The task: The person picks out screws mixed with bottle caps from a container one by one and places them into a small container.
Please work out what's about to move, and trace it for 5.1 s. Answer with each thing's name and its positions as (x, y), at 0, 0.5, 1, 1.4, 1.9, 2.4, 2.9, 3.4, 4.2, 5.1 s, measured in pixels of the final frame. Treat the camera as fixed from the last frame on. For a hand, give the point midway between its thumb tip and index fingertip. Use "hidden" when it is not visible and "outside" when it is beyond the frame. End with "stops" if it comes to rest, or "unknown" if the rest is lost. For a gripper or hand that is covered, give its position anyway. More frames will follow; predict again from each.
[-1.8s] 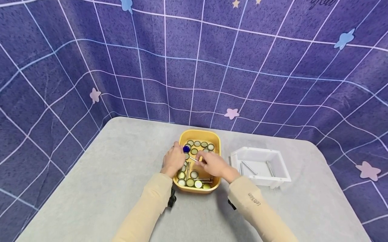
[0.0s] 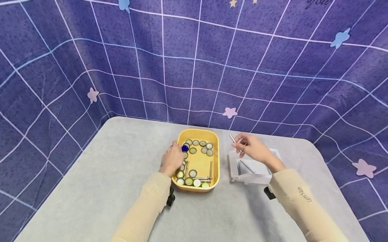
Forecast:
long silver screw: (234, 141) (249, 145) (252, 160) (248, 169) stops
long silver screw: (204, 177) (204, 177) (204, 177) (204, 177) (204, 177) (204, 177) (200, 177) (196, 177) (198, 176) (196, 167)
right hand: (229, 145) (246, 149) (246, 158) (244, 152) (228, 149) (201, 161) (195, 175) (197, 179) (195, 179) (191, 170)

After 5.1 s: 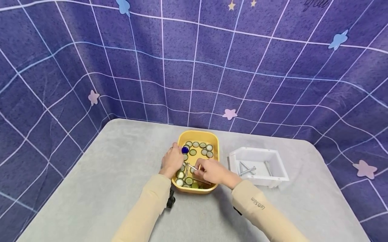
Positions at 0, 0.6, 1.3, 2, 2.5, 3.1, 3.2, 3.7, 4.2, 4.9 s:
long silver screw: (196, 169) (205, 157) (221, 148) (244, 142) (249, 146) (244, 166) stops
right hand: (192, 171) (200, 161) (216, 151) (239, 144) (246, 148) (244, 154) (244, 152) (228, 150) (204, 158) (196, 182)

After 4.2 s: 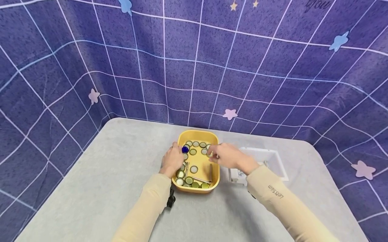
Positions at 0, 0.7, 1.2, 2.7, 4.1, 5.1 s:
long silver screw: (202, 181) (202, 181) (201, 180) (198, 176) (211, 154) (244, 145)
right hand: (204, 158) (196, 181) (198, 183) (193, 179) (204, 158) (238, 148)

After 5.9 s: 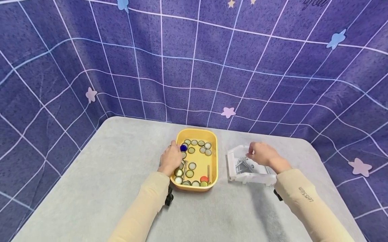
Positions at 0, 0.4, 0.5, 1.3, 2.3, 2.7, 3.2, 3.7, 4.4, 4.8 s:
long silver screw: (184, 169) (184, 169) (184, 169) (184, 169) (188, 175) (189, 175) (192, 173) (190, 168) (196, 159) (198, 157)
right hand: (244, 155) (231, 146) (226, 146) (196, 158) (186, 173) (188, 174) (188, 175) (187, 170) (192, 163) (193, 159)

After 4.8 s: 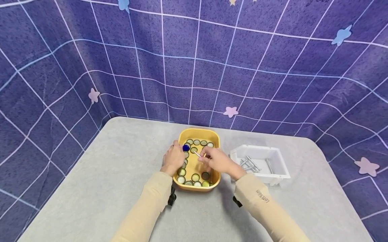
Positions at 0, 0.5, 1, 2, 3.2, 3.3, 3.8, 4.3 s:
long silver screw: (200, 157) (204, 152) (218, 142) (260, 138) (262, 165) stops
right hand: (195, 159) (198, 155) (214, 145) (256, 142) (257, 149) (254, 148) (239, 147) (217, 155)

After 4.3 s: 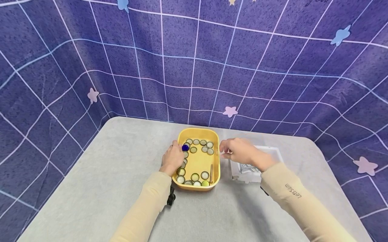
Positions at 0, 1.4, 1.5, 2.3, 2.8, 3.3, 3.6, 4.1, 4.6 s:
long silver screw: (212, 172) (207, 175) (205, 176) (199, 167) (200, 167) (198, 159) (198, 158) (204, 154) (222, 142)
right hand: (217, 154) (205, 176) (204, 176) (197, 171) (196, 169) (194, 162) (194, 160) (199, 156) (218, 144)

